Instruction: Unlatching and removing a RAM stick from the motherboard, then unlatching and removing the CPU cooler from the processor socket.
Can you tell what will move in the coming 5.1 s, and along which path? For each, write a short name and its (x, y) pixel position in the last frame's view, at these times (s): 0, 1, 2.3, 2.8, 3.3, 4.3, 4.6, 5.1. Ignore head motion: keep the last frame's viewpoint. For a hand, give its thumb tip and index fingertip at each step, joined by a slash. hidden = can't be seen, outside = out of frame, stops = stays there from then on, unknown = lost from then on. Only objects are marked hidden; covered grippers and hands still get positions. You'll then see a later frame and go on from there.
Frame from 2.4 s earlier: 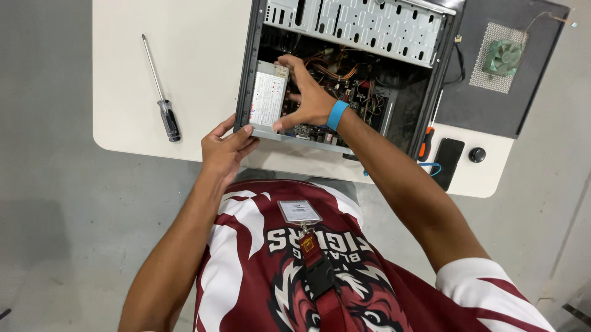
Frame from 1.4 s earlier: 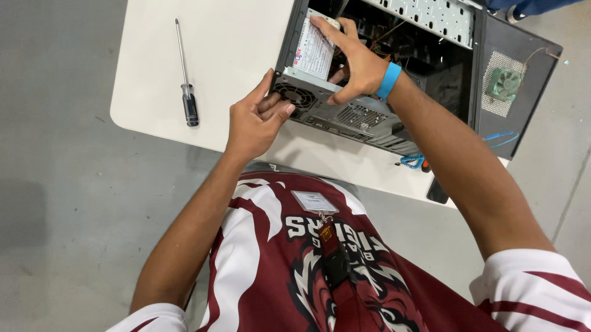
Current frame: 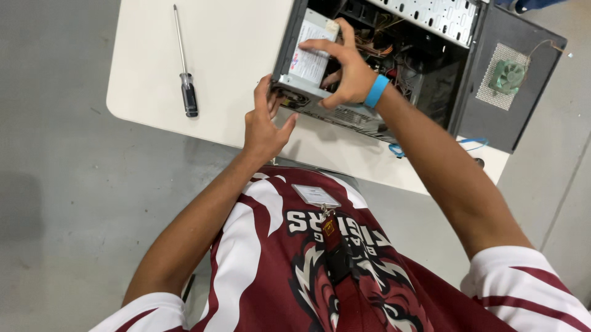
silver power supply unit: (312, 53) (292, 68) (308, 65) (301, 67) (300, 62) (294, 101) (295, 101) (299, 99)
left hand: (298, 120)/(272, 81) (393, 65)/(406, 53) (432, 133)/(428, 140) (452, 128)/(448, 137) (275, 113)/(270, 107) (292, 145)/(292, 144) (295, 154)/(290, 154) (298, 153)/(292, 154)
right hand: (319, 103)/(304, 51) (291, 113)/(303, 61) (306, 138)/(305, 88) (304, 138)/(306, 85) (300, 138)/(303, 49) (301, 144)/(292, 73) (295, 136)/(306, 70) (299, 98)/(315, 73)

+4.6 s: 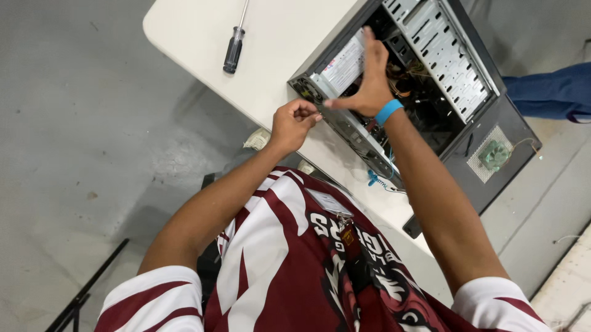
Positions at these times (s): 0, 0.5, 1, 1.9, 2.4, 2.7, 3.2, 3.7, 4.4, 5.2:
small screw: (319, 113) (325, 110) (331, 107) hidden hidden hidden hidden hidden hidden hidden
left hand: (322, 119)/(318, 117) (326, 118)/(322, 117) (332, 112)/(332, 111) (331, 115)/(330, 114) (328, 123)/(321, 105) (331, 125)/(327, 110) (330, 123)/(330, 109) (331, 128)/(329, 113) (329, 125)/(327, 115) (331, 115)/(319, 111)
right hand: (330, 99)/(368, 36) (349, 63)/(370, 44) (351, 65)/(363, 45) (353, 106)/(367, 42) (338, 123)/(362, 42) (340, 122)/(360, 45) (339, 122)/(363, 42) (338, 121)/(351, 56) (339, 121)/(343, 62) (341, 118)/(345, 64)

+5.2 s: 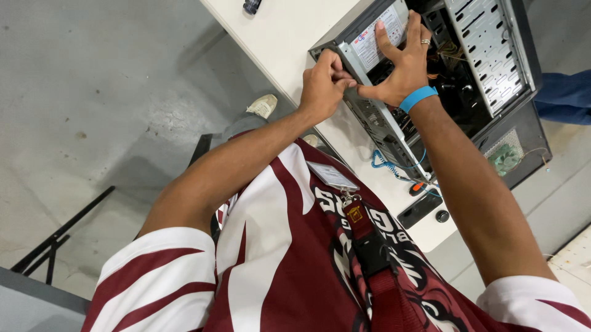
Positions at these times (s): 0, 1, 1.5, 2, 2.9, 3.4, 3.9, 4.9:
left hand: (351, 83)/(340, 75) (348, 87)/(339, 82) (354, 84)/(342, 76) (353, 85)/(337, 79) (355, 87)/(340, 89) (351, 85)/(338, 92) (353, 85)/(341, 92) (354, 79)/(333, 76)

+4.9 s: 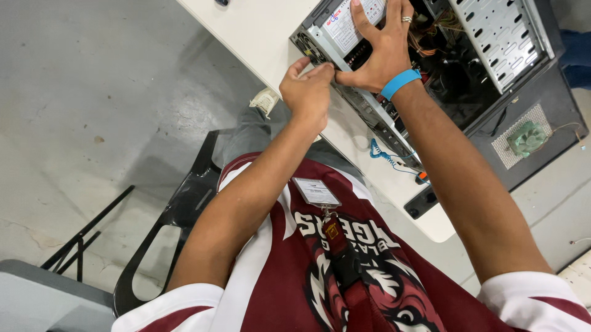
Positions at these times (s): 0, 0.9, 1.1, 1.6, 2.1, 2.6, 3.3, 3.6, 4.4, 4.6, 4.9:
black-handled screwdriver: (222, 2) (222, 2) (222, 2) (222, 2) (222, 2) (222, 2) (222, 2) (222, 2) outside (231, 29) (259, 123)
left hand: (331, 69)/(311, 66) (330, 73)/(311, 54) (331, 72)/(310, 59) (330, 70)/(311, 73) (333, 74)/(315, 73) (331, 67)/(328, 75) (333, 74)/(329, 79) (334, 75)/(330, 73) outside (236, 59)/(229, 59) (256, 141)/(254, 131)

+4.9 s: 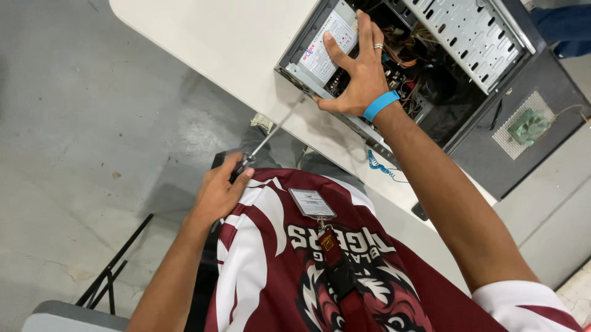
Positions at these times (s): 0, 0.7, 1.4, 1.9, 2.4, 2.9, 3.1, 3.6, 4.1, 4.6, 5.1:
black-handled screwdriver: (253, 154) (262, 151) (263, 154) (267, 155) (265, 156) (262, 155) (259, 150) (265, 139) (260, 151) (260, 153) (262, 157)
left hand: (251, 174)/(249, 163) (261, 172)/(256, 163) (259, 171)/(264, 170) (262, 179)/(257, 171) (256, 165)/(265, 169) (244, 165)/(263, 173) (250, 173)/(251, 164) (253, 168)/(256, 156) (250, 179)/(253, 162) (250, 179)/(255, 165) (247, 177)/(256, 178)

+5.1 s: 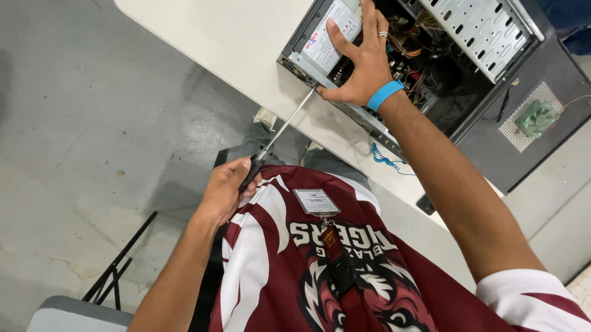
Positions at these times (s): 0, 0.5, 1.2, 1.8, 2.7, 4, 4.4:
black-handled screwdriver: (266, 149) (267, 144) (268, 148) (278, 151) stops
left hand: (252, 169)/(260, 171) (257, 158)/(260, 167) (273, 173)/(263, 157) (267, 177)/(273, 161) (273, 164)/(288, 158) (268, 168)/(273, 156) (268, 164)/(275, 159)

